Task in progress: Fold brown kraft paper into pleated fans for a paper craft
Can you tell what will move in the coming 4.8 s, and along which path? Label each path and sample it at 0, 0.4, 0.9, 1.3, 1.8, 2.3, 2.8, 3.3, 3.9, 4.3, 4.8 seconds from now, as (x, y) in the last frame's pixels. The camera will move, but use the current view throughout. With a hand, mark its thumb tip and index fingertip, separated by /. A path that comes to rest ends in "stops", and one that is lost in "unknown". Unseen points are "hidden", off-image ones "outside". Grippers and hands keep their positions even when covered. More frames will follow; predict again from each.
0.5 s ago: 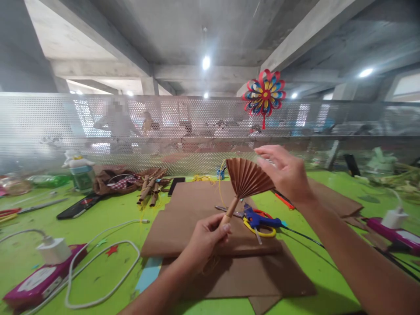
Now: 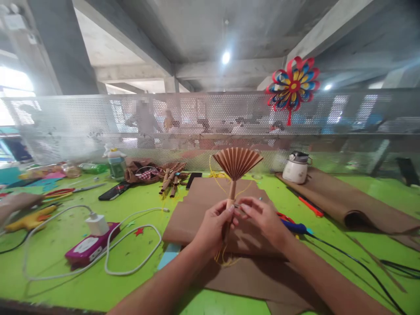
brown pleated paper fan with tube handle and yellow strings: (233, 186) (222, 184) (221, 177) (221, 181) (221, 185) (225, 183) (224, 183) (225, 184) (231, 187) (233, 185) (231, 182)
left hand: (237, 207)/(239, 209) (228, 199)/(227, 197) (228, 188)/(227, 188) (227, 193)/(226, 192) (228, 197)/(229, 195) (231, 198)/(233, 194) (231, 197)/(233, 196) (230, 199)/(232, 199) (240, 204)/(238, 206) (239, 202)/(241, 205) (238, 198)/(238, 199)
right hand: (242, 206)/(238, 203) (231, 239)/(223, 223) (229, 239)/(224, 259) (226, 245)/(220, 265) (241, 272)/(243, 279) (235, 237)/(235, 248) (232, 247)/(235, 256) (236, 224)/(227, 223) (228, 236)/(220, 238) (231, 234)/(220, 235) (229, 232)/(223, 242)

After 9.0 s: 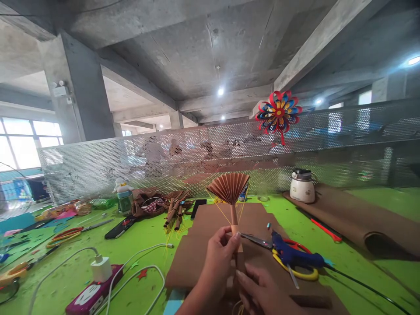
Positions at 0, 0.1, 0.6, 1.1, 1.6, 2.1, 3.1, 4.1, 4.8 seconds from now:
left hand: (241, 233)/(239, 231) (242, 233)/(238, 231) (244, 237)/(241, 235) (245, 241)/(242, 234) (246, 240)/(243, 234) stops

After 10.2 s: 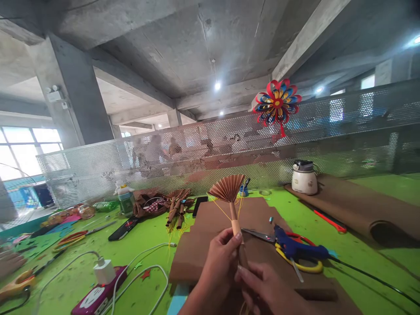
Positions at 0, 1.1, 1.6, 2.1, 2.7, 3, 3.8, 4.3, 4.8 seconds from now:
brown pleated paper fan with tube handle and yellow strings: (234, 212) (232, 210) (230, 210) (231, 209) (232, 209) (231, 209) (232, 207) (225, 206) (233, 209)
left hand: (244, 235)/(242, 234) (243, 233)/(242, 233) (242, 233)/(240, 230) (243, 234)/(240, 231) (243, 233)/(240, 228) (242, 233)/(240, 229) (242, 232)/(241, 228) (234, 228)/(234, 223) (243, 237)/(242, 229)
right hand: (237, 266)/(236, 284) (236, 268)/(237, 289) (235, 276)/(237, 292) (239, 272)/(235, 288) (240, 275)/(233, 290) (239, 277)/(233, 294) (239, 277)/(230, 292) (257, 260)/(267, 277) (241, 262)/(235, 237)

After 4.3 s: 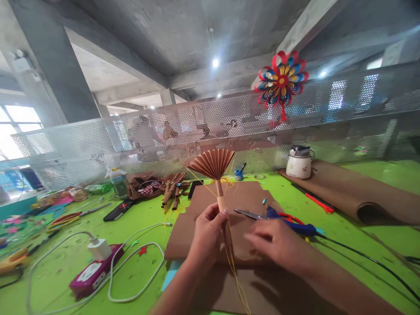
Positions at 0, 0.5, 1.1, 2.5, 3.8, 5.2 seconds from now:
brown pleated paper fan with tube handle and yellow strings: (219, 189) (227, 191) (217, 189) (230, 194) stops
left hand: (228, 210)/(227, 205) (237, 218)/(236, 211) (227, 209)/(225, 208) (239, 220)/(238, 215) stops
right hand: (249, 239)/(257, 253) (234, 241)/(228, 218) (225, 257)/(221, 275) (231, 243)/(224, 248) (229, 246)/(227, 259) (232, 243)/(231, 258)

